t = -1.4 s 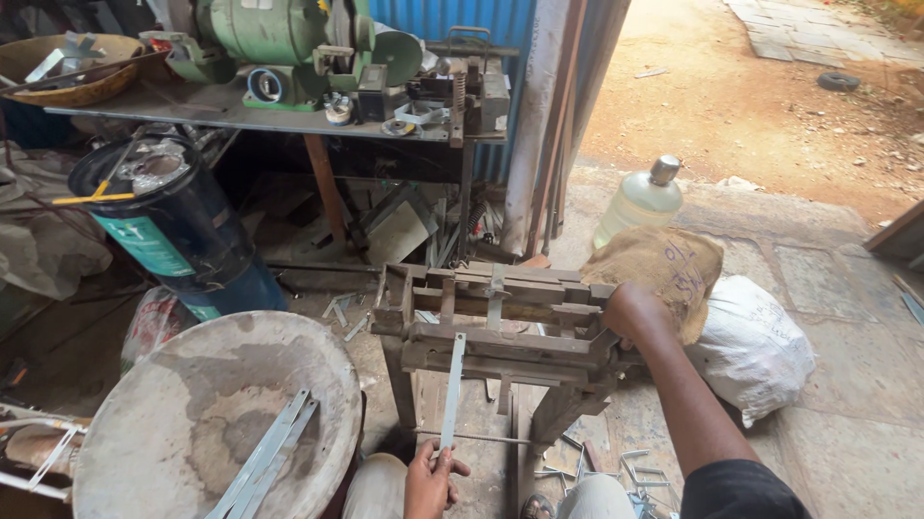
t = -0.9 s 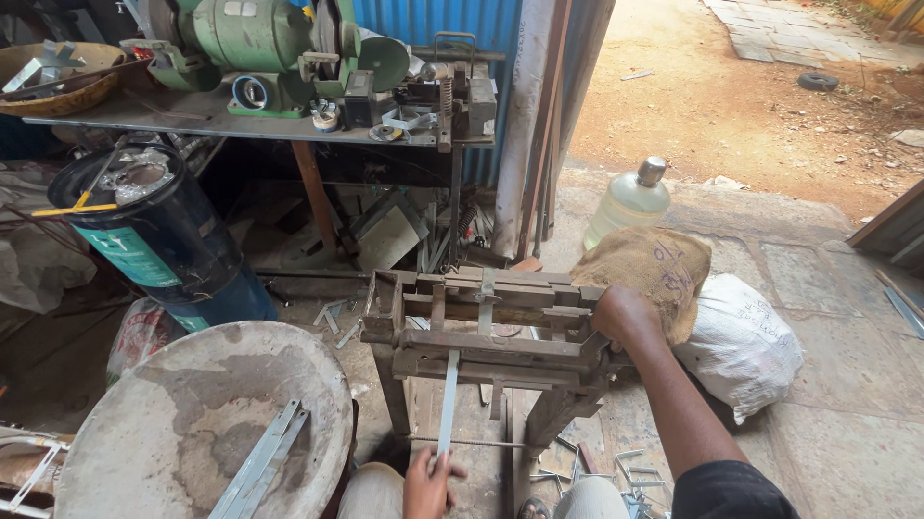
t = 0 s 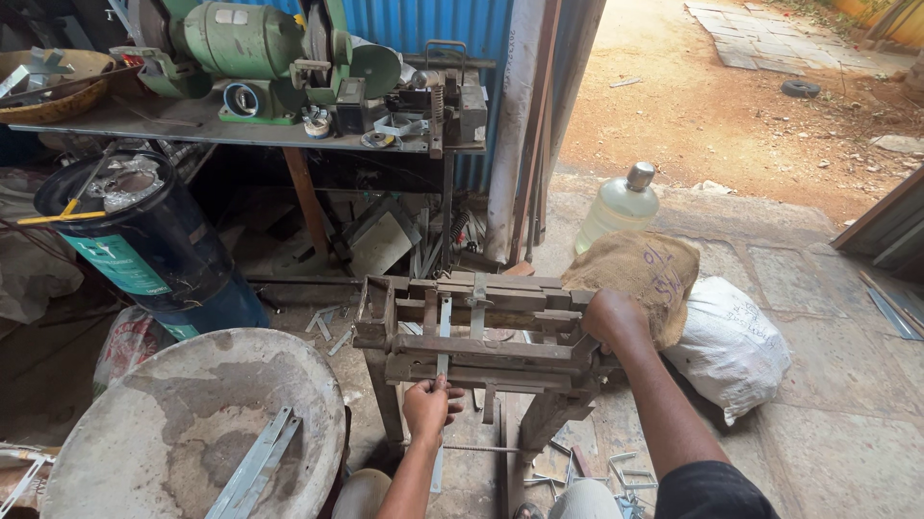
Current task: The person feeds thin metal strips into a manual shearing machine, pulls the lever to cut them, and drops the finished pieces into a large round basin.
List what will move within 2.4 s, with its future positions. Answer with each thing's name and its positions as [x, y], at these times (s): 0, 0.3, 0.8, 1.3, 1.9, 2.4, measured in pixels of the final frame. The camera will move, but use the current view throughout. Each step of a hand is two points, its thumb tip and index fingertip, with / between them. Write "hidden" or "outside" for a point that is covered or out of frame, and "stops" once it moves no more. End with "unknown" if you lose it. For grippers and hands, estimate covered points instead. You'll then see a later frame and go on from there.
thin galvanized metal strip: [440, 389] [441, 392] [446, 398] [437, 395] [448, 413] [442, 416]
metal machine lever handle: [588, 343] [586, 344] [594, 390] [590, 375] [589, 347] [587, 344]
left hand: [442, 374]/[450, 387] [442, 375]/[450, 386] [434, 381]/[436, 391] [410, 385]/[418, 361] [426, 424]/[423, 416] [442, 434]/[455, 436]
right hand: [600, 319]/[600, 326] [599, 320]/[600, 325] [598, 388]/[605, 397] [593, 371]/[606, 368] [605, 312]/[606, 321] [605, 310]/[606, 315]

